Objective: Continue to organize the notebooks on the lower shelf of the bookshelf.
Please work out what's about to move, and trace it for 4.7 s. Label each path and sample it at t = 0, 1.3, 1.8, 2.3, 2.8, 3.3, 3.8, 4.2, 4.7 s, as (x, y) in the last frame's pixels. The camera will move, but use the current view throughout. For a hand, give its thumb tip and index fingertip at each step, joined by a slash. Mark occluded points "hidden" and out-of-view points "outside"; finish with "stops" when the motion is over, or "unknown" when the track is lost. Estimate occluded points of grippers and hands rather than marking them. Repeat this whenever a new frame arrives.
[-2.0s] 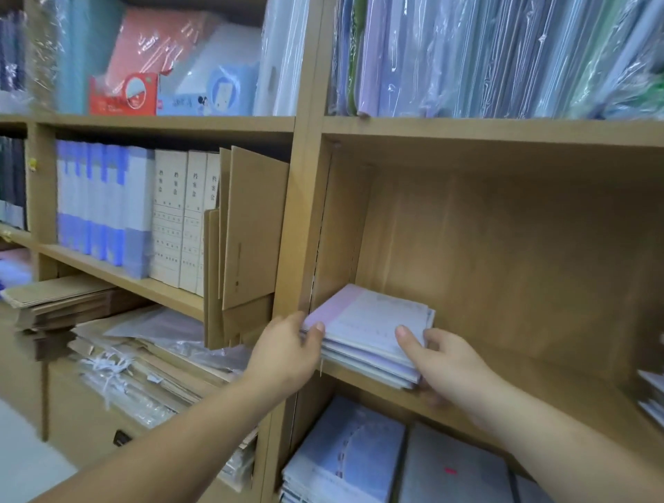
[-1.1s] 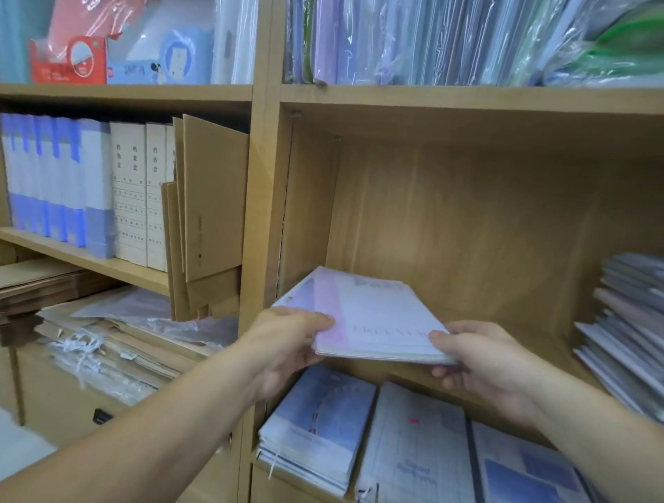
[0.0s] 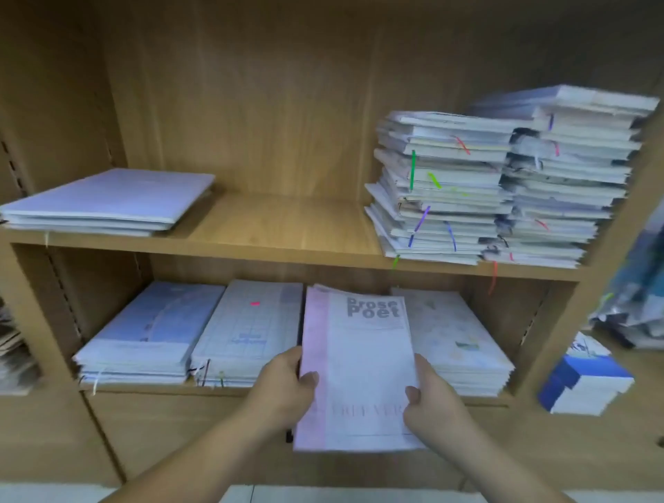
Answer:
pink and white Free Verse notebooks: (358, 368) (351, 327) (348, 324) stops
left hand: (309, 373)/(321, 359) (332, 368)/(315, 342) (319, 361)/(309, 354) (323, 362)/(322, 338) (320, 361)/(321, 345) (317, 359)/(319, 336) (317, 359)/(319, 343) (319, 361)/(322, 338) (324, 348)/(317, 339)
right hand: (412, 394)/(397, 354) (372, 375)/(388, 333) (375, 373)/(388, 337) (381, 367)/(390, 342) (375, 372)/(384, 338) (379, 369)/(386, 340) (381, 368)/(386, 345) (383, 370)/(387, 343) (388, 357)/(388, 343)

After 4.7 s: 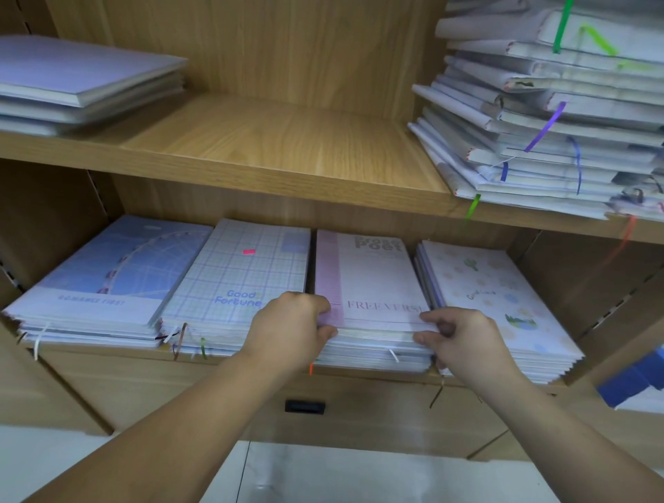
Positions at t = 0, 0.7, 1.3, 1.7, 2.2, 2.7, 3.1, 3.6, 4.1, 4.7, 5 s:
pink and white Free Verse notebooks: (370, 283) (370, 286) (371, 287) (371, 287) (371, 286) (372, 287) (372, 287) (372, 285) (371, 282) (371, 284) (350, 260)
left hand: (336, 319)/(328, 306) (326, 331)/(312, 334) (317, 346)/(336, 293) (317, 359)/(334, 296) (326, 350)/(313, 352) (319, 333)/(308, 348) (327, 335)/(308, 349) (319, 333)/(307, 340) (317, 328)/(306, 340) (319, 335)/(306, 343) (290, 381)/(282, 386)
right hand: (420, 334)/(421, 316) (411, 351)/(437, 343) (402, 368)/(413, 302) (399, 363)/(415, 301) (427, 355)/(434, 345) (420, 354)/(440, 370) (422, 350)/(433, 354) (417, 348)/(435, 348) (413, 346)/(432, 343) (413, 351)/(439, 360) (352, 372)/(379, 350)

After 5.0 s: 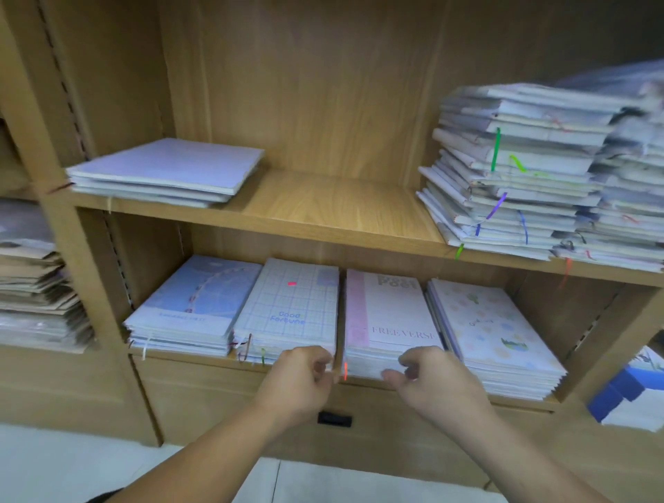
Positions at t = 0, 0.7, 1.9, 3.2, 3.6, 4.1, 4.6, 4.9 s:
purple Pursuing Dreams notebook stack: (168, 168) (215, 184) (238, 190) (298, 181) (335, 151) (335, 163) (315, 193) (314, 286)
left hand: (334, 375)/(329, 378) (60, 146)/(56, 154) (114, 152)/(111, 180) (202, 159)/(190, 95) (271, 122)/(224, 44) (271, 179)/(247, 107) (245, 200)/(250, 132) (211, 368)/(185, 270)
right hand: (381, 366)/(398, 355) (204, 140)/(231, 162) (204, 153)/(249, 153) (327, 179)/(386, 95) (365, 148)/(432, 50) (357, 191)/(407, 135) (364, 219)/(400, 163) (388, 369)/(401, 269)

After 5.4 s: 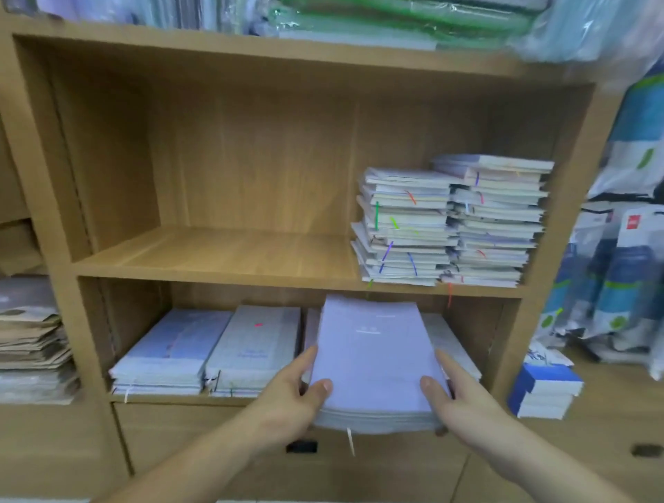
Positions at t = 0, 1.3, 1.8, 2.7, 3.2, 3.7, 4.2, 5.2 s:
purple Pursuing Dreams notebook stack: (373, 356) (431, 333) (434, 334) (433, 333) (431, 335) (428, 330) (430, 330) (364, 328)
left hand: (332, 375)/(324, 338) (408, 379)/(396, 335) (417, 371)/(403, 331) (408, 368)/(399, 350) (393, 403)/(401, 394) (404, 352)/(397, 366) (405, 342)/(399, 364) (334, 340)/(330, 341)
right hand: (420, 373)/(421, 344) (448, 380)/(467, 345) (455, 373)/(469, 340) (459, 376)/(470, 359) (457, 368)/(482, 342) (456, 346)/(471, 343) (461, 347)/(470, 342) (386, 346)/(391, 339)

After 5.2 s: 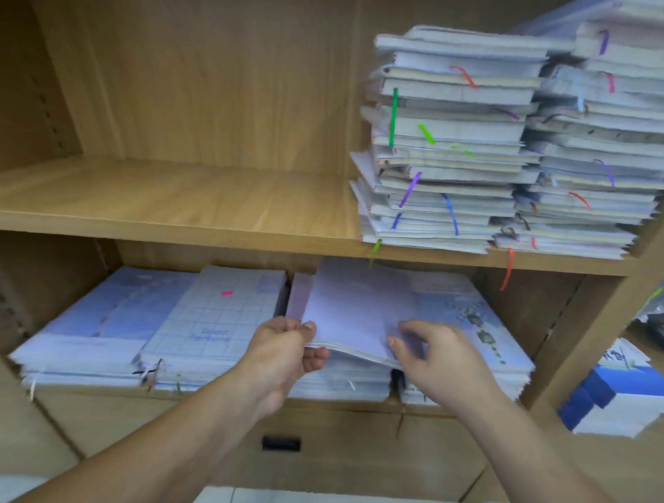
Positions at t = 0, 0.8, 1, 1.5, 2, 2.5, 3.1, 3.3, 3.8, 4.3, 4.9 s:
purple Pursuing Dreams notebook stack: (360, 311) (335, 315) (337, 314) (337, 316) (337, 316) (337, 315) (338, 316) (336, 316) (333, 305) stops
stack of small beach-cover notebooks: (462, 60) (462, 60) (462, 60) (462, 60) (462, 60) (462, 60) (462, 60) (462, 60) (462, 60) (462, 60) (439, 71)
left hand: (314, 327)/(309, 328) (278, 367)/(266, 353) (281, 368)/(280, 342) (283, 363)/(285, 336) (293, 357)/(288, 323) (288, 364)/(291, 320) (288, 360)/(280, 342) (283, 358)/(280, 347) (248, 378)/(248, 362) (301, 202)/(302, 169) outside/(404, 53)
right hand: (391, 337)/(398, 324) (357, 365)/(369, 332) (360, 362)/(370, 332) (354, 379)/(371, 338) (358, 369)/(371, 334) (355, 382)/(368, 337) (356, 373)/(370, 334) (363, 371)/(370, 340) (297, 362)/(322, 332) (363, 65)/(377, 117) outside/(474, 50)

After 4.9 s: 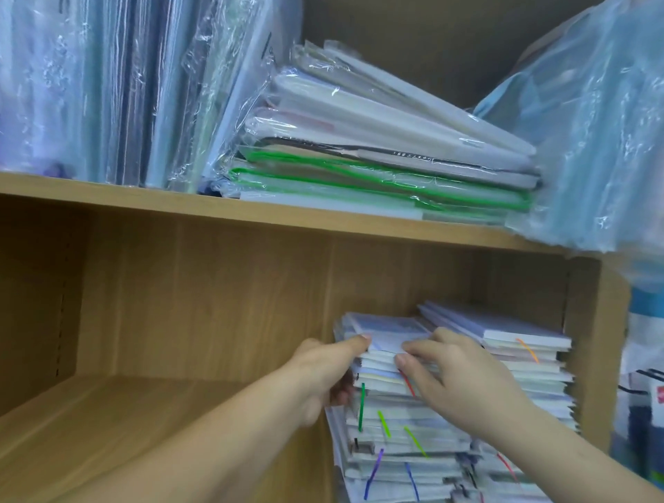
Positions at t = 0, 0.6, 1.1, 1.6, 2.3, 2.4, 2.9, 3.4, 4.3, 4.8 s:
stack of small beach-cover notebooks: (389, 342) (356, 356) (210, 359) (192, 398) (202, 394) (204, 397) (203, 391) (131, 410) (62, 431) (52, 436)
left hand: (373, 338)/(365, 361) (314, 375)/(297, 338) (128, 445)/(97, 340) (112, 466)/(82, 380) (144, 465)/(106, 392) (139, 473)/(105, 397) (130, 463)/(104, 396) (14, 469)/(42, 411) outside outside
right hand: (401, 352)/(409, 360) (376, 364)/(386, 337) (204, 403)/(266, 317) (187, 451)/(239, 377) (182, 464)/(235, 387) (183, 471)/(236, 391) (199, 465)/(247, 390) (118, 477)/(175, 394) outside/(62, 465) outside/(37, 468)

